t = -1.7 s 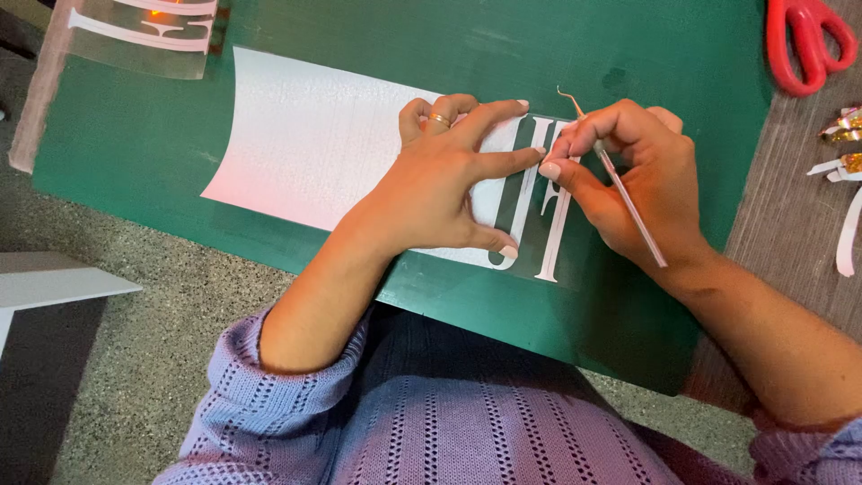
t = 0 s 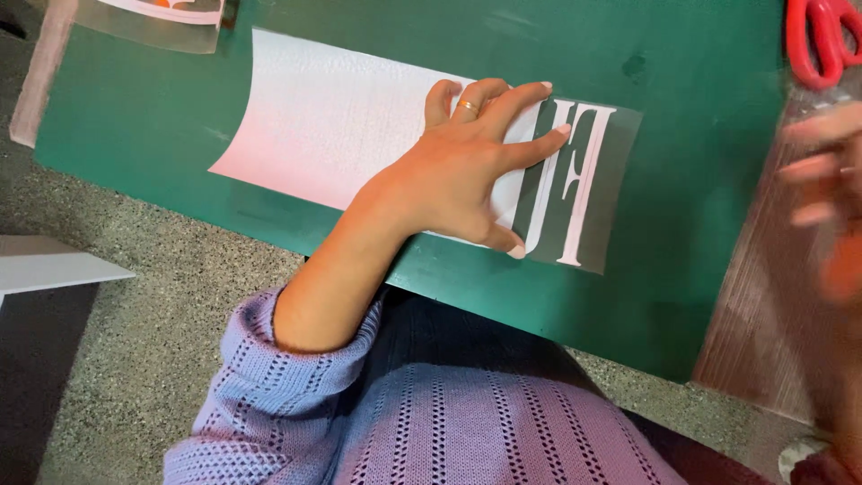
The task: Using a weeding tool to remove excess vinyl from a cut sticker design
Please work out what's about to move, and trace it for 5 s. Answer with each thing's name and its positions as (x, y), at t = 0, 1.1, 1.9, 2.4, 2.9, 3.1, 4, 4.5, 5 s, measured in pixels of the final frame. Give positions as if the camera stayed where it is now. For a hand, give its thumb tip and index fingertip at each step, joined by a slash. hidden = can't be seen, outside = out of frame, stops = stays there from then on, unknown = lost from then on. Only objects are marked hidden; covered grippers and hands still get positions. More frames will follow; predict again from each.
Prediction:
metal weeding hook tool: hidden (633, 276) (633, 278) (632, 287) (636, 296) (637, 298) (642, 305) (645, 311) (647, 316)
right hand: (783, 159)/(747, 157) (579, 247)/(607, 262) (579, 247)/(612, 264) (581, 251)/(617, 271) (579, 262)/(615, 278) (577, 267)/(612, 278) (577, 274)/(612, 285) (579, 279)/(615, 291) (582, 283)/(620, 297)

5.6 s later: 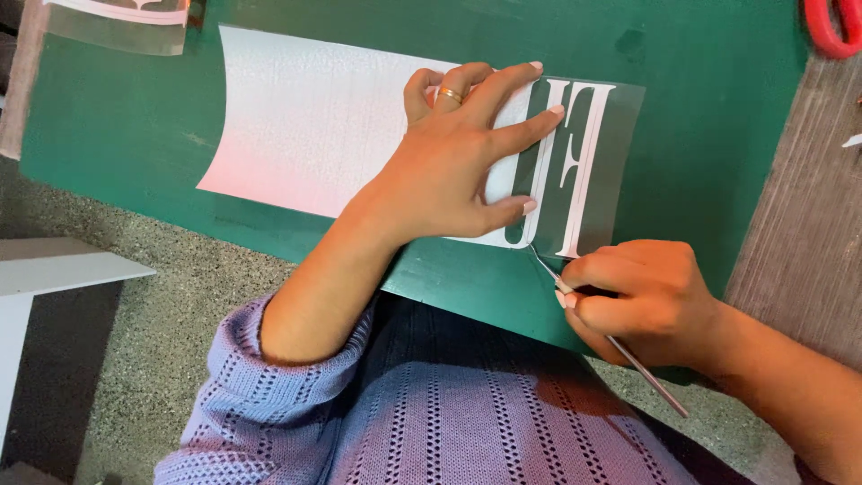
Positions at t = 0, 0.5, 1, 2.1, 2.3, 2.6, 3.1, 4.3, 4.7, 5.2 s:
metal weeding hook tool: (609, 337) (615, 327) (598, 265) (773, 131) (805, 107) (669, 134) (660, 151) (663, 150) (665, 149) (656, 148)
white vinyl lettering sheet on clear backing: (420, 144) (417, 144) (412, 147) (425, 141) (431, 147) (444, 163) (441, 171) stops
left hand: (525, 212)/(559, 119) (530, 233)/(555, 118) (523, 231)/(553, 122) (498, 182)/(507, 69) (510, 189)/(489, 143) (526, 198)/(514, 135) (525, 203)/(525, 117) (527, 203)/(539, 110) stops
right hand: (566, 285)/(593, 309) (564, 278)/(588, 299) (531, 238)/(558, 249) unknown

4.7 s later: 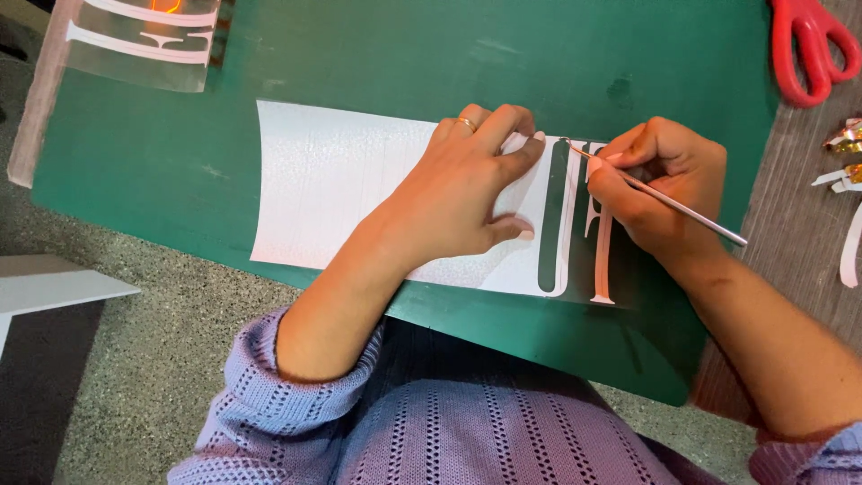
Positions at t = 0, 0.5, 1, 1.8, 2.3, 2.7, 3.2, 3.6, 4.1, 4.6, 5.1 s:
metal weeding hook tool: (655, 193) (647, 191) (646, 192) (638, 200) (650, 193) (649, 205) (648, 205) (652, 205) (651, 206) (747, 127) (612, 225)
white vinyl lettering sheet on clear backing: (444, 206) (445, 205) (444, 204) (448, 205) (451, 204) (451, 204) (450, 204) (451, 206) (457, 208) (469, 203) (467, 203)
long gold holographic vinyl strip: hidden hidden hidden hidden hidden hidden hidden (531, 191) (519, 205) (524, 208) (530, 212)
left hand: (529, 238)/(538, 154) (528, 239)/(540, 155) (523, 206)/(541, 151) (537, 127)/(552, 140) (518, 138)/(534, 143) (500, 150)/(516, 156) (537, 171)/(540, 152) (514, 189)/(524, 199) (510, 215)/(488, 215) (540, 206)/(550, 200) (543, 182)/(530, 203)
right hand: (595, 165)/(622, 181) (588, 162)/(619, 180) (588, 163)/(613, 182) (579, 170)/(605, 180) (584, 164)/(612, 175) (577, 181)/(612, 192) (575, 186)/(611, 193) (576, 185)/(612, 194) (577, 184)/(614, 192) (703, 86)/(726, 103) (545, 290)/(601, 262)

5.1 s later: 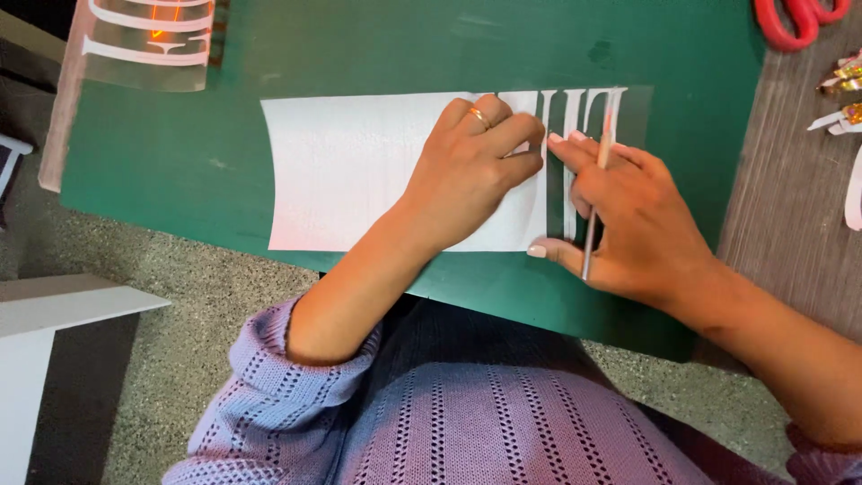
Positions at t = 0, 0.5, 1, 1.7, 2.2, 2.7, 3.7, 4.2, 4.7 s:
metal weeding hook tool: (599, 182) (600, 178) (602, 180) (620, 186) (617, 183) (617, 180) (623, 174) (771, 105) (672, 183)
long gold holographic vinyl strip: (513, 172) (519, 175) (514, 170) (506, 163) (487, 203) (453, 201) (421, 156) (394, 177) (405, 193)
left hand: (527, 144)/(516, 166) (512, 179)/(520, 193) (528, 180)/(536, 192) (537, 199)/(525, 228) (496, 254)/(490, 260) (411, 252)/(454, 258) (464, 199)/(466, 161) (495, 217)/(503, 156) (488, 235)/(484, 197)
right hand: (539, 252)/(592, 220) (536, 265)/(591, 218) (536, 265)/(588, 215) (578, 254)/(573, 169) (575, 260)/(622, 211) (576, 256)/(625, 207) (572, 251)/(623, 215) (799, 109)/(727, 36) (566, 182)/(595, 180)

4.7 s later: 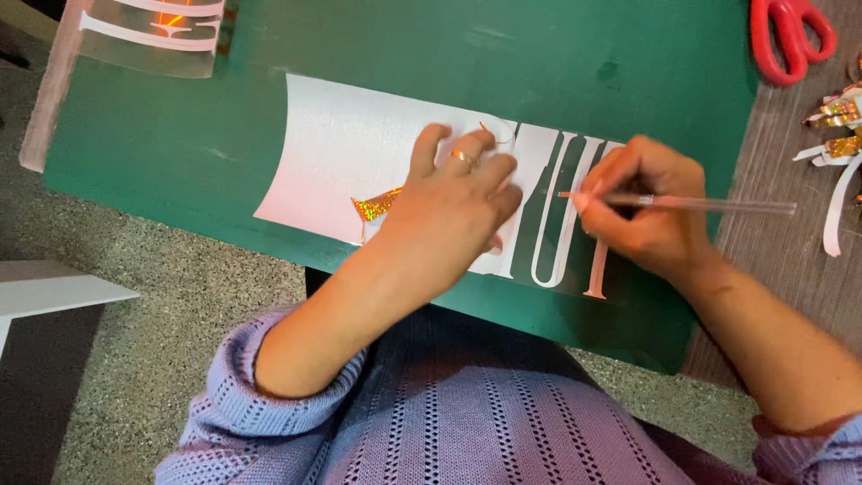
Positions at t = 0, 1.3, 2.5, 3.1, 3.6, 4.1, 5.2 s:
metal weeding hook tool: (673, 202) (648, 207) (609, 202) (697, 118) hidden hidden outside
left hand: (491, 242)/(491, 205) (507, 210)/(516, 202) (513, 228)/(527, 195) (515, 227)/(526, 195) (521, 228)/(538, 199) (510, 229)/(543, 202) (492, 217)/(512, 194)
right hand: (571, 195)/(600, 195) (565, 203)/(590, 208) (541, 195)/(581, 195) (639, 85)/(676, 95) outside outside outside

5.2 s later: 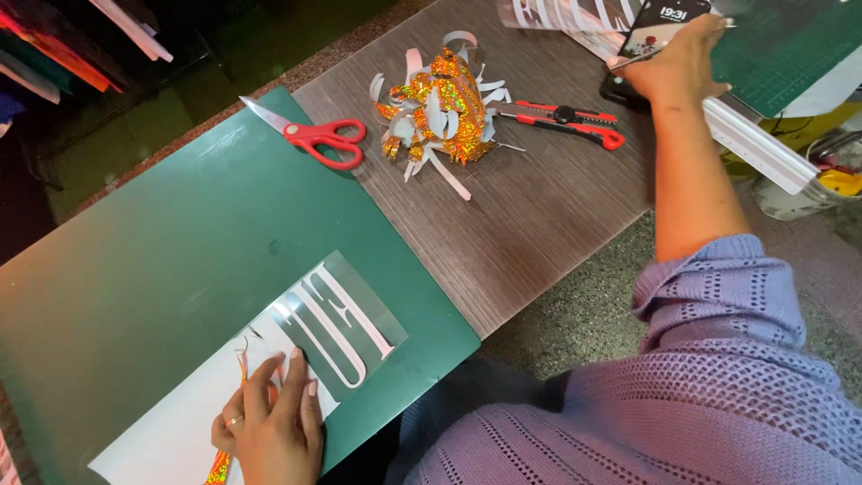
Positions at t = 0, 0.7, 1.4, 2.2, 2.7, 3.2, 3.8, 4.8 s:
metal weeding hook tool: (660, 48) (646, 57) (664, 38) (353, 184) (328, 264) (323, 279) (332, 309) (329, 305)
white vinyl lettering sheet on clear backing: (256, 397) (256, 396) (255, 396) (261, 366) (274, 372) stops
left hand: (305, 384)/(303, 357) (306, 383)/(302, 356) (309, 382)/(301, 354) (304, 368)/(309, 351) (273, 361)/(243, 322) (266, 355)/(270, 341) (258, 358)/(264, 345) (256, 364)/(265, 342)
right hand: (602, 65)/(721, 21) (597, 67)/(704, 26) (606, 41)/(697, 20) (297, 205)/(293, 198) (290, 289)/(296, 287) (275, 302)/(291, 295) (292, 319)/(305, 317) (288, 318)/(309, 314)

